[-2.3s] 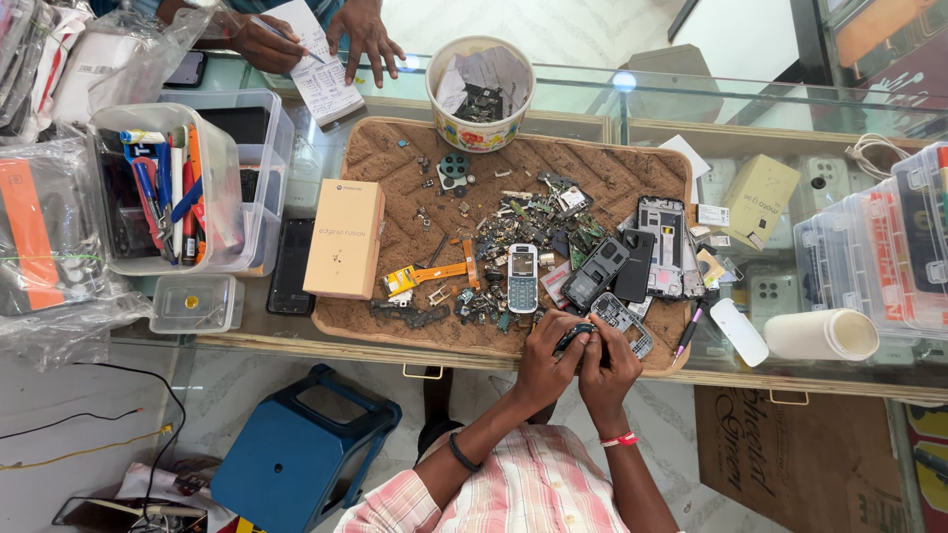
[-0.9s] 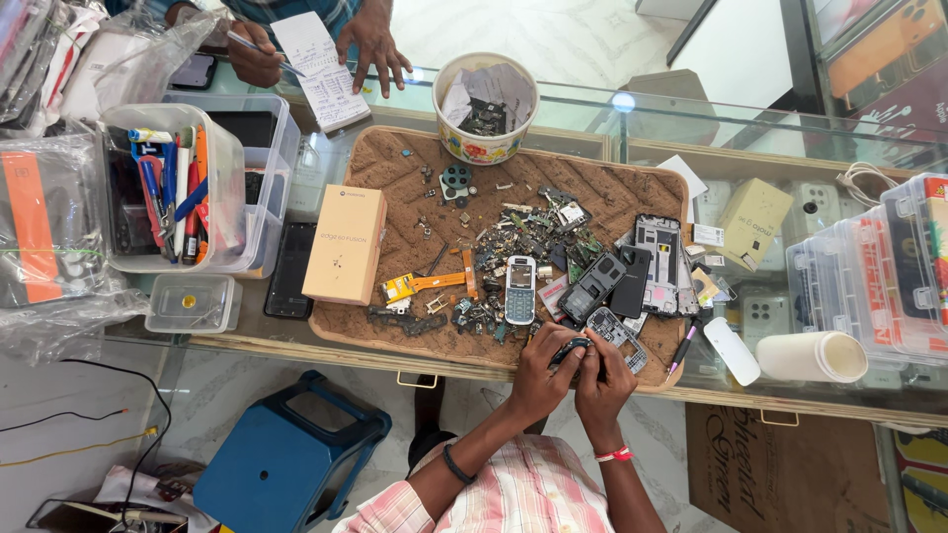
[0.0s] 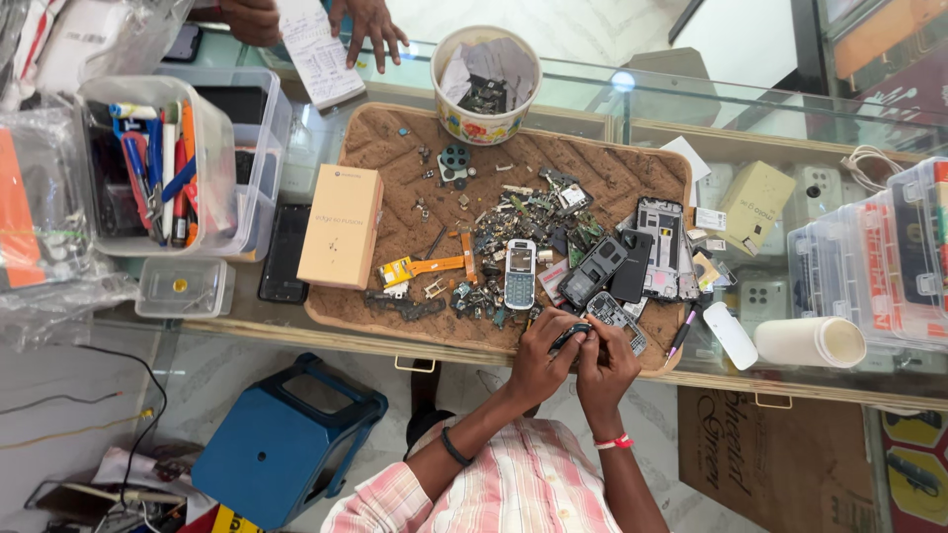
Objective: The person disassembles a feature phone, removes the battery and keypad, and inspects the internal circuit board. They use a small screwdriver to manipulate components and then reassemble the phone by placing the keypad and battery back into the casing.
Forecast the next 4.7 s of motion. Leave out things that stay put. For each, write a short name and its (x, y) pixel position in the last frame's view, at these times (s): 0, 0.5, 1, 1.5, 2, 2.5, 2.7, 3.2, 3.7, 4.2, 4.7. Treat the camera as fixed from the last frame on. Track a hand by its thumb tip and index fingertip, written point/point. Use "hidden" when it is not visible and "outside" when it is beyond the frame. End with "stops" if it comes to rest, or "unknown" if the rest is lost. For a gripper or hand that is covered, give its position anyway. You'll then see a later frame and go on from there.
teal feature phone circuit board: (567, 336) (579, 326) (603, 326) (605, 323) (605, 344) (583, 340) (579, 336) (577, 335) (582, 335) (575, 329) (577, 344)
left hand: (578, 335)/(580, 324) (584, 324)/(589, 310) (586, 325)/(606, 305) (590, 327)/(612, 309) (586, 349)/(608, 332) (573, 339)/(589, 327) (568, 336)/(581, 323) (566, 335)/(580, 324) (573, 337)/(586, 323) (559, 304)/(582, 296) (582, 336)/(587, 321)
right hand: (592, 330)/(590, 317) (603, 320)/(598, 313) (610, 317)/(609, 309) (619, 319)/(615, 311) (615, 345)/(613, 339) (596, 336)/(593, 330) (588, 333)/(588, 326) (587, 330)/(585, 328) (593, 328)/(589, 329) (579, 336)/(576, 332) (582, 355)/(574, 345)

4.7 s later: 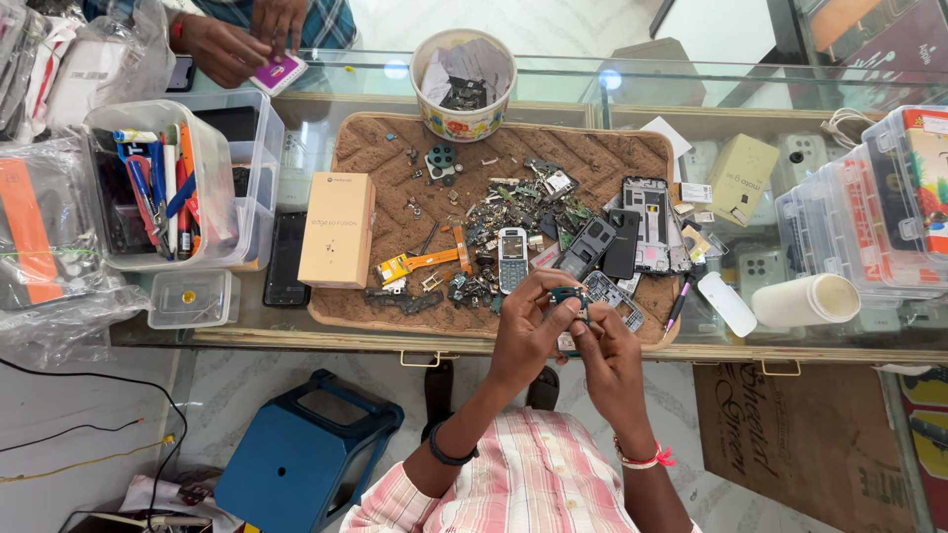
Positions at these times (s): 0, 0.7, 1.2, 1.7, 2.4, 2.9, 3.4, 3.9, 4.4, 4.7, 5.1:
teal feature phone circuit board: (570, 312) (588, 337) (591, 342) (596, 344) (603, 339) (602, 314) (595, 304) (590, 309) (584, 313) (582, 312) (601, 311)
left hand: (573, 303)/(577, 288) (575, 322)/(581, 307) (579, 330)/(582, 315) (585, 332)/(581, 317) (595, 328)/(593, 313) (596, 303)/(598, 288) (588, 296)/(586, 280) (581, 299)/(582, 281) (561, 291)/(577, 275) (555, 293)/(584, 276) (571, 300)/(583, 287)
right hand: (576, 323)/(568, 316) (570, 337)/(585, 318) (575, 339)/(587, 321) (576, 344)/(588, 324) (582, 343)/(589, 321) (589, 320)/(594, 301) (583, 312)/(588, 293) (576, 318)/(581, 301) (585, 319)/(567, 313) (590, 314)/(564, 314) (595, 315)/(597, 315)

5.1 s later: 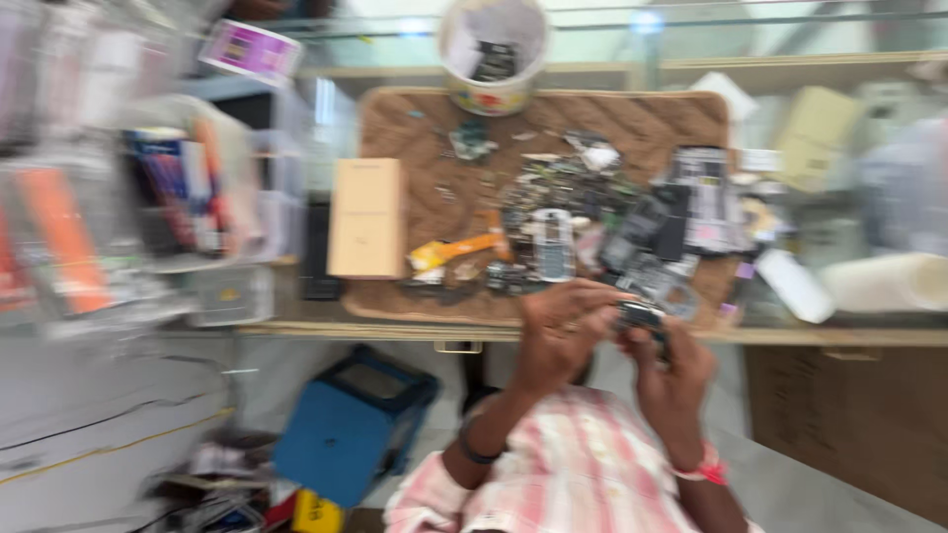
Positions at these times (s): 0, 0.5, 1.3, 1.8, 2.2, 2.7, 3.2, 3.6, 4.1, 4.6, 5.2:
teal feature phone circuit board: (641, 321) (614, 343) (657, 338) (641, 342) (647, 337) (647, 336) (649, 339) (649, 340) (665, 366) (663, 371) (613, 354)
left hand: (609, 311)/(623, 297) (589, 313)/(599, 299) (622, 319)/(629, 302) (611, 321)/(620, 302) (616, 319)/(628, 300) (620, 318)/(626, 299) (621, 320)/(628, 303) (630, 328)/(642, 302) (661, 379)/(669, 360) (660, 385)/(666, 364) (601, 323)/(624, 316)
right hand: (634, 324)/(635, 321) (607, 334)/(617, 332) (639, 337)/(650, 333) (622, 337)/(629, 333) (630, 339)/(631, 326) (629, 335)/(636, 324) (628, 338)/(639, 323) (633, 344)/(629, 336) (638, 350)/(643, 331) (640, 353)/(645, 333) (644, 357)/(597, 332)

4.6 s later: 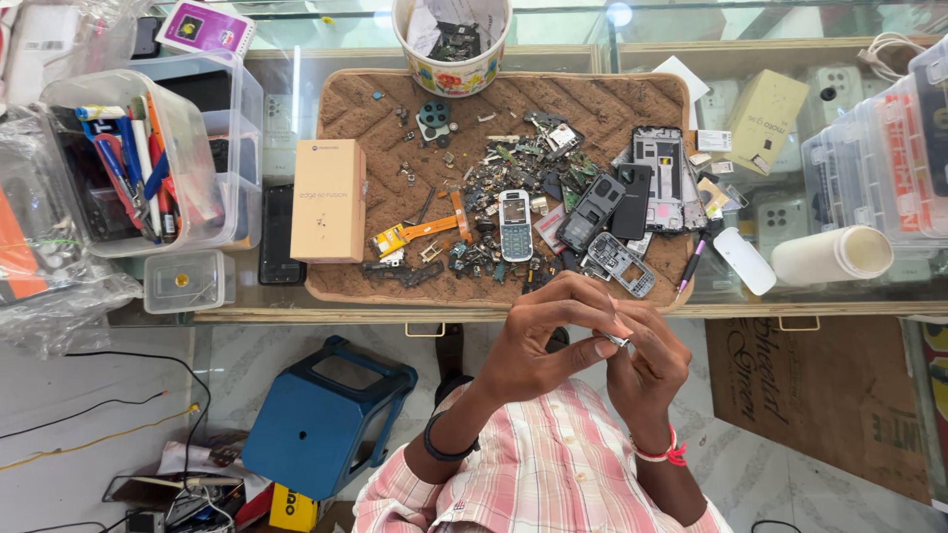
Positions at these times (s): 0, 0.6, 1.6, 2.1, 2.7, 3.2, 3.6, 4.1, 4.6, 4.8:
teal feature phone circuit board: (621, 342) (576, 329) (611, 266) (573, 257) (558, 298) (578, 316) (583, 307) (583, 302) (539, 265) (534, 264)
left hand: (614, 353)/(618, 333) (561, 298)/(586, 291) (564, 245)/(589, 217) (546, 228)/(569, 192) (539, 256)/(601, 250) (572, 275)/(617, 273) (577, 274)/(619, 275) (570, 273)/(615, 277) (519, 235)/(557, 224) (511, 233)/(551, 218)
right hand: (602, 327)/(606, 308) (605, 331)/(563, 310) (592, 266)/(608, 246) (569, 280)/(575, 236) (607, 308)/(617, 301) (590, 312)/(592, 297) (588, 308)/(596, 301) (585, 304)/(594, 299) (659, 259)/(666, 244) (641, 272)/(657, 257)

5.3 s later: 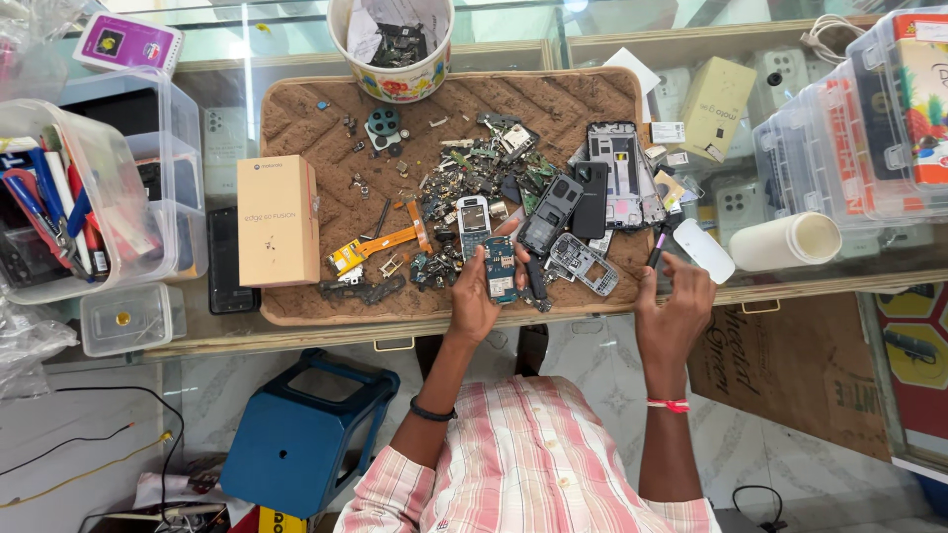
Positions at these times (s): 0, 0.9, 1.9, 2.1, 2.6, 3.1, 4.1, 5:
teal feature phone circuit board: (499, 269) (504, 268) (517, 271) (537, 277) (555, 269) (552, 273) (536, 287) (561, 314)
grey feature phone inner casing: (584, 264) (583, 267) (598, 270) (590, 273) (571, 274) (561, 278) (539, 296) (566, 321)
left hand: (476, 246)/(514, 223) (476, 245)/(515, 220) (508, 256)/(529, 231) (530, 249)/(549, 229) (545, 263)/(555, 231) (544, 260)/(548, 227) (499, 265)/(536, 233) (550, 294)/(564, 278)
right hand: (647, 271)/(662, 256) (602, 273)/(620, 256) (606, 269)/(610, 261) (599, 268)/(599, 267) (561, 287)/(571, 263) (544, 306)/(556, 267) (538, 314)/(566, 282) (563, 314)/(557, 304)

